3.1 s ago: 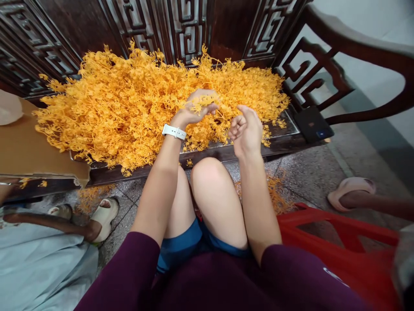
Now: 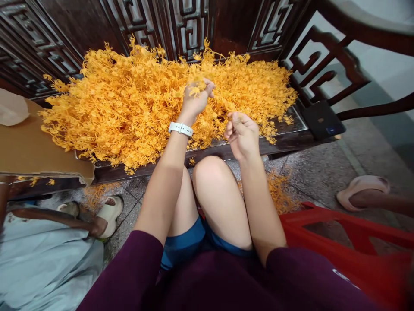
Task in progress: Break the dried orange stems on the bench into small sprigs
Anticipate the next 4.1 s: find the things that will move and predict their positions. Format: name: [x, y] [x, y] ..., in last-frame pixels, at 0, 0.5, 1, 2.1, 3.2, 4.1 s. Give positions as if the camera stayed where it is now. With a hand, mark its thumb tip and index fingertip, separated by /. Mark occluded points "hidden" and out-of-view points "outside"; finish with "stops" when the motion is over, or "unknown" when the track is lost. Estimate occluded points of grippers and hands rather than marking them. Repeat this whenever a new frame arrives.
branching orange stem: [206, 93] [199, 90] [226, 110] [228, 113] [214, 93] [192, 81]
left hand: [214, 83]/[213, 90] [207, 91]/[205, 88] [216, 119]/[220, 120] [239, 103]/[225, 109] [220, 78]/[210, 90] [202, 73]/[196, 86]
right hand: [231, 112]/[228, 118] [220, 158]/[207, 165] [246, 107]/[247, 109] [225, 118]/[228, 124] [241, 109]/[233, 113] [201, 178]/[199, 178]

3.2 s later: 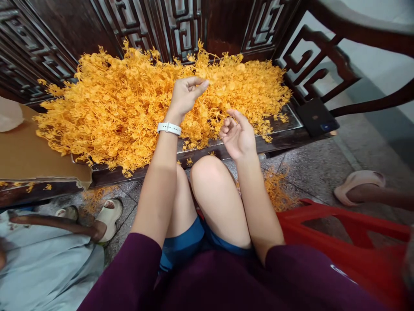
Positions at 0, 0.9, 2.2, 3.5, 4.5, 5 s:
branching orange stem: [208, 93] [187, 82] [185, 77] [196, 89] [213, 109] [217, 109]
small orange sprig: hidden [190, 181] [184, 183] [213, 197] hidden hidden
left hand: [214, 78]/[204, 90] [196, 74]/[191, 87] [197, 70]/[193, 84] [195, 93]/[195, 97] [208, 107]/[210, 110] [212, 105]/[213, 109]
right hand: [235, 108]/[228, 112] [196, 178]/[195, 178] [191, 193]/[185, 189] [223, 194]/[210, 185] [210, 127]/[213, 132] [211, 143]/[216, 151]

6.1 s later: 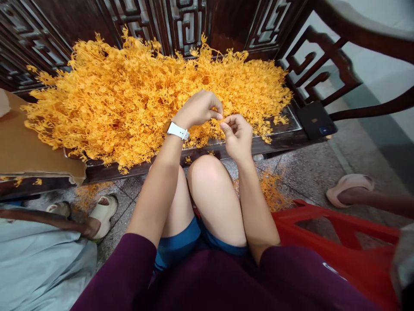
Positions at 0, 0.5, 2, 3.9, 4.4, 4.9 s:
branching orange stem: [221, 119] [221, 105] [206, 90] hidden hidden hidden
long branching orange stem: hidden hidden hidden [219, 110] [221, 106] [216, 90]
left hand: [219, 115]/[220, 117] [215, 101]/[215, 104] [210, 85]/[203, 92] [229, 98]/[213, 126] [218, 118]/[210, 116] [213, 85]/[209, 89]
right hand: [220, 121]/[222, 125] [225, 139]/[227, 142] [251, 144]/[226, 147] [230, 116]/[232, 112] [231, 111]/[237, 88] [233, 114]/[242, 102]

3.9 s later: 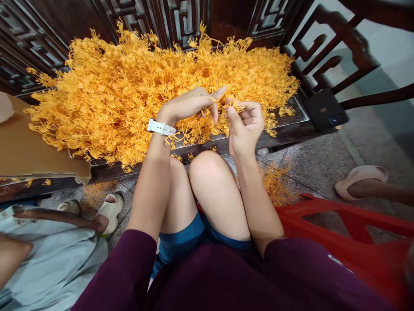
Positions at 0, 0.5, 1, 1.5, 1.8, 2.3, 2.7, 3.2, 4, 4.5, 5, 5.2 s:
long branching orange stem: [220, 104] [223, 100] [217, 83] [224, 99] [227, 95] [191, 67] [197, 65] [226, 87] [214, 112] [192, 80] [221, 89] [223, 97]
left hand: [230, 90]/[215, 121] [219, 113]/[212, 110] [213, 78]/[209, 82] [240, 88]/[229, 88] [238, 92]/[226, 90] [212, 64]/[203, 71] [205, 63]/[196, 76] [231, 81]/[224, 91] [216, 56]/[215, 75] [187, 50]/[190, 66] [222, 66]/[221, 78] [235, 87]/[230, 87]
right hand: [232, 109]/[234, 105] [233, 104]/[239, 79] [235, 107]/[244, 94] [247, 100]/[232, 100] [243, 103]/[233, 110] [213, 144]/[214, 149] [262, 113]/[229, 113] [236, 101]/[221, 111] [216, 133]/[218, 118] [238, 141]/[229, 142] [238, 107]/[239, 105] [234, 110]/[237, 109]

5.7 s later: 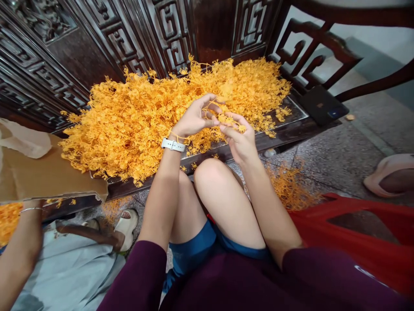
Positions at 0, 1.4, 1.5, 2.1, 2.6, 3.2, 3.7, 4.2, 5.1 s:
long branching orange stem: [217, 114] [199, 95] [205, 98] [212, 98] [210, 100] [227, 121] [232, 103] [216, 91] [231, 105]
left hand: [222, 124]/[220, 102] [203, 81]/[202, 88] [210, 86]/[208, 93] [216, 87]/[213, 93] [219, 89]/[213, 101] [229, 128]/[215, 129] [222, 106]/[217, 116] [215, 91]/[218, 93] [240, 107]/[228, 113]
right hand: [219, 127]/[227, 116] [219, 121]/[221, 130] [217, 123]/[218, 130] [211, 128]/[210, 130] [228, 119]/[231, 123] [226, 124]/[232, 127] [244, 113]/[249, 115] [275, 105]/[257, 108] [242, 104]/[245, 105]

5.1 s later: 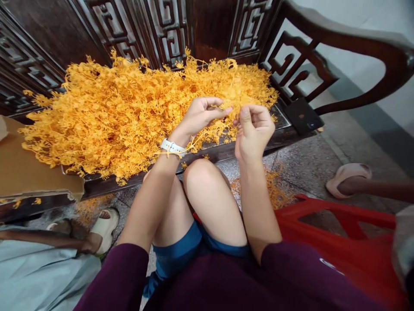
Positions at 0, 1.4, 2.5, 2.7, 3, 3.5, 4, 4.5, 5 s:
long branching orange stem: [228, 105] [227, 119] [211, 100] [210, 99] [182, 95] [193, 100] [194, 104] [213, 108] [222, 111]
left hand: [236, 109]/[223, 114] [228, 98]/[228, 105] [223, 92]/[216, 99] [222, 95]/[217, 99] [185, 82]/[184, 87] [183, 71]/[189, 80] [182, 64]/[206, 76] [212, 89]/[215, 91] [221, 102]/[214, 103]
right hand: [239, 106]/[242, 107] [243, 122]/[248, 126] [220, 109]/[224, 113] [221, 115]/[224, 121] [260, 149]/[252, 145] [234, 114]/[235, 111] [213, 127]/[220, 121] [226, 117]/[233, 113] [230, 117]/[231, 121]

